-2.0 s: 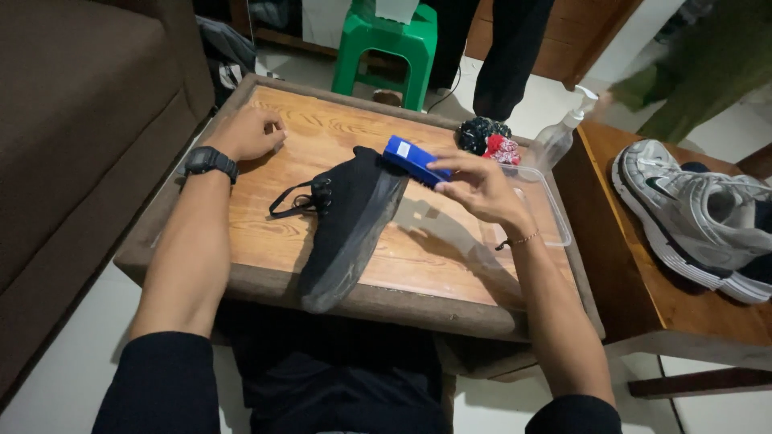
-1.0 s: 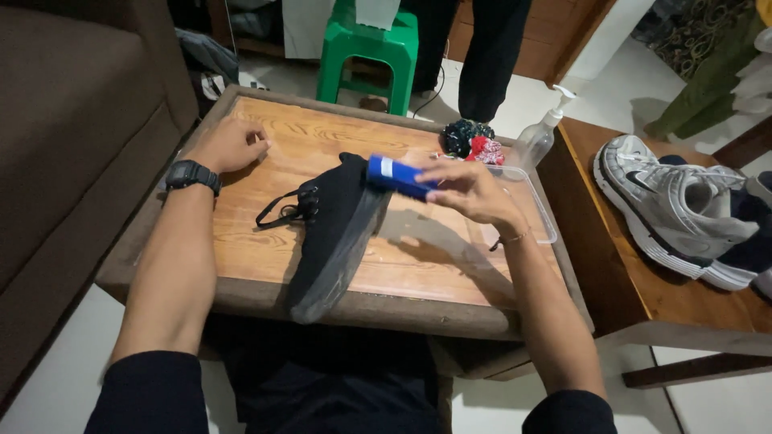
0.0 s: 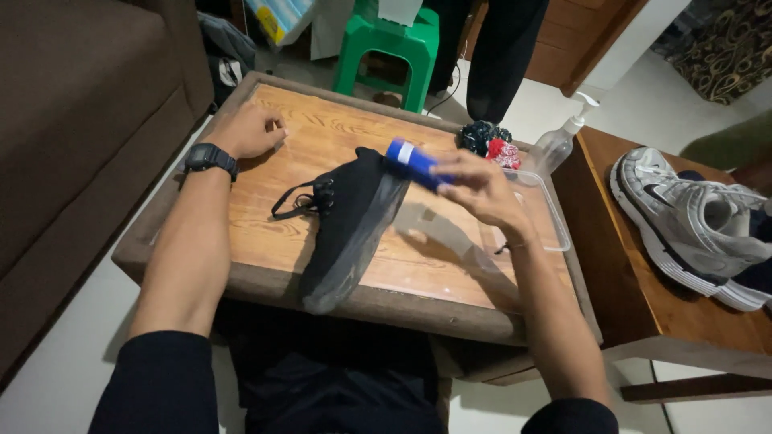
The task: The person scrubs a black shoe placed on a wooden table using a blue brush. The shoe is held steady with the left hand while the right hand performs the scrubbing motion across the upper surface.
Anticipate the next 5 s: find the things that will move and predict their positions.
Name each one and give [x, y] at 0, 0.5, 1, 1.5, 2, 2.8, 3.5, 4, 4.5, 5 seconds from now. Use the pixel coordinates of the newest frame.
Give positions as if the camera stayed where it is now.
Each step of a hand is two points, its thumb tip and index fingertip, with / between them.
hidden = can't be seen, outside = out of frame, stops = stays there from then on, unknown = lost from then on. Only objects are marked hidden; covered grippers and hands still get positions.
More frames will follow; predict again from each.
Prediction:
right hand: [435, 190]/[427, 173] [439, 191]/[433, 166] [435, 196]/[433, 164] [430, 194]/[430, 166] [437, 191]/[430, 167] [436, 177]/[421, 155] [433, 179]/[423, 155] stops

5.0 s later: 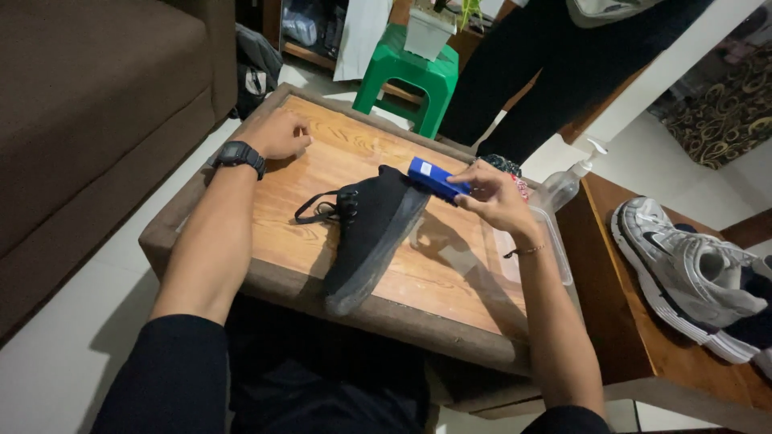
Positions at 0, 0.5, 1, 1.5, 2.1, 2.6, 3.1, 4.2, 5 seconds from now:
blue scrub brush: [439, 181] [445, 176] [442, 179] [438, 182] [434, 183] [433, 192] [435, 186] [441, 179] [424, 185]
right hand: [453, 201]/[448, 180] [456, 198]/[455, 175] [458, 199]/[452, 179] [455, 200]/[449, 179] [453, 206]/[445, 182] [455, 210]/[448, 187] [448, 208]/[444, 187] [452, 200]/[445, 172] [439, 210]/[439, 180]

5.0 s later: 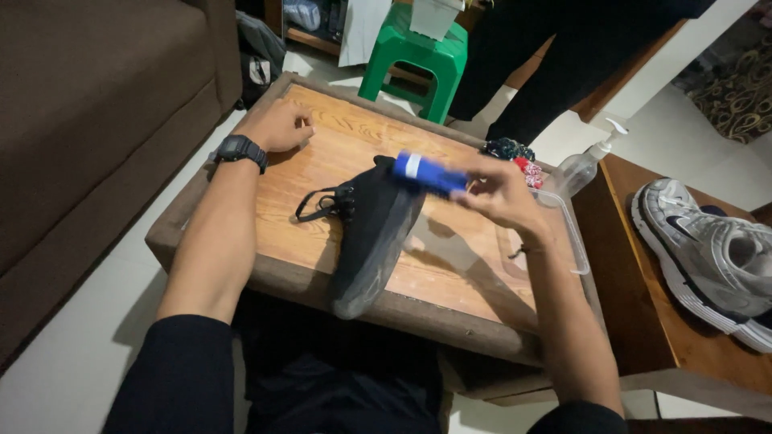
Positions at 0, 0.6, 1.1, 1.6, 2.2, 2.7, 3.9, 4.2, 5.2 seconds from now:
blue scrub brush: [431, 175] [435, 177] [435, 188] [433, 181] [435, 171] [434, 176] [444, 166] [440, 173] [435, 184]

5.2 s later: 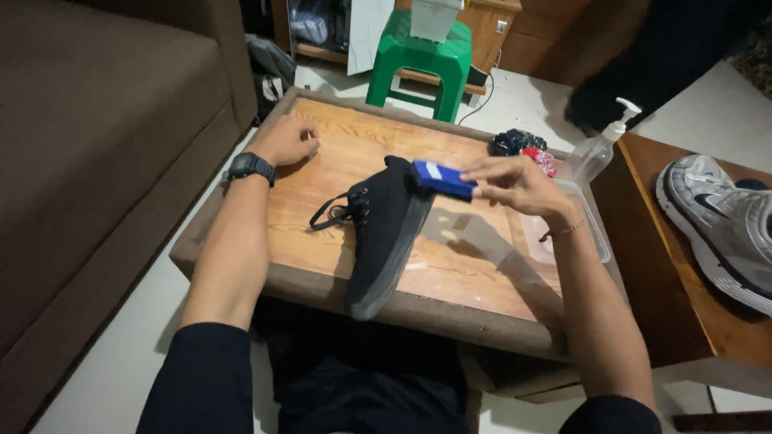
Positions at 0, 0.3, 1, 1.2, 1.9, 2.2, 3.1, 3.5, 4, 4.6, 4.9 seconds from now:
blue scrub brush: [443, 180] [451, 167] [452, 165] [453, 171] [454, 163] [457, 162] [450, 166] [452, 166] [455, 166] [442, 196] [449, 164]
right hand: [469, 194]/[455, 176] [477, 180]/[465, 165] [476, 178]/[466, 164] [479, 184]/[466, 169] [479, 181]/[466, 163] [479, 177]/[468, 160] [478, 178]/[464, 166] [480, 184]/[468, 174] [485, 174]/[469, 166] [475, 197]/[456, 188] [473, 179]/[460, 169]

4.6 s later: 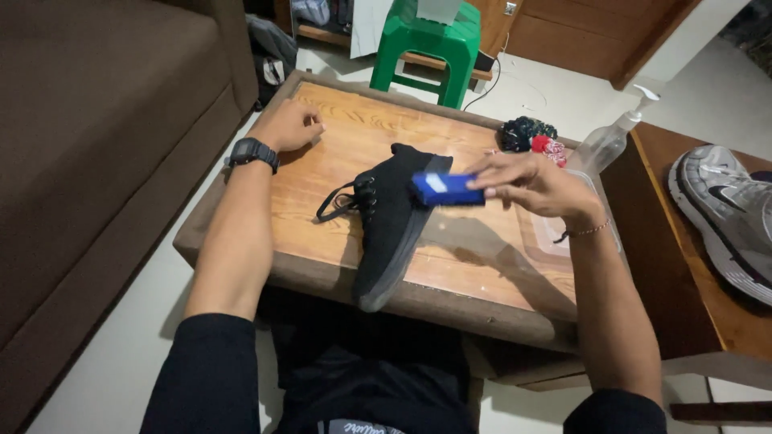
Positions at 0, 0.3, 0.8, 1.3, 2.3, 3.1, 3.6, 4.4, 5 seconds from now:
blue scrub brush: [449, 189] [456, 156] [425, 203] [411, 190] [438, 162] [452, 160] [459, 154] [463, 160] [460, 162]
left hand: [316, 125]/[316, 132] [316, 125]/[316, 135] [318, 127]/[318, 136] [320, 129]/[317, 137] [414, 141]/[400, 139] [408, 140]/[415, 137] [343, 129]/[348, 125] [272, 109]/[266, 102] [281, 125]/[266, 113]
right hand: [482, 191]/[463, 181] [480, 172]/[467, 161] [463, 210]/[442, 200] [450, 193]/[430, 184] [455, 178]/[430, 148] [452, 177]/[445, 149] [467, 179]/[455, 153] [482, 183]/[482, 160] [482, 186]/[482, 164]

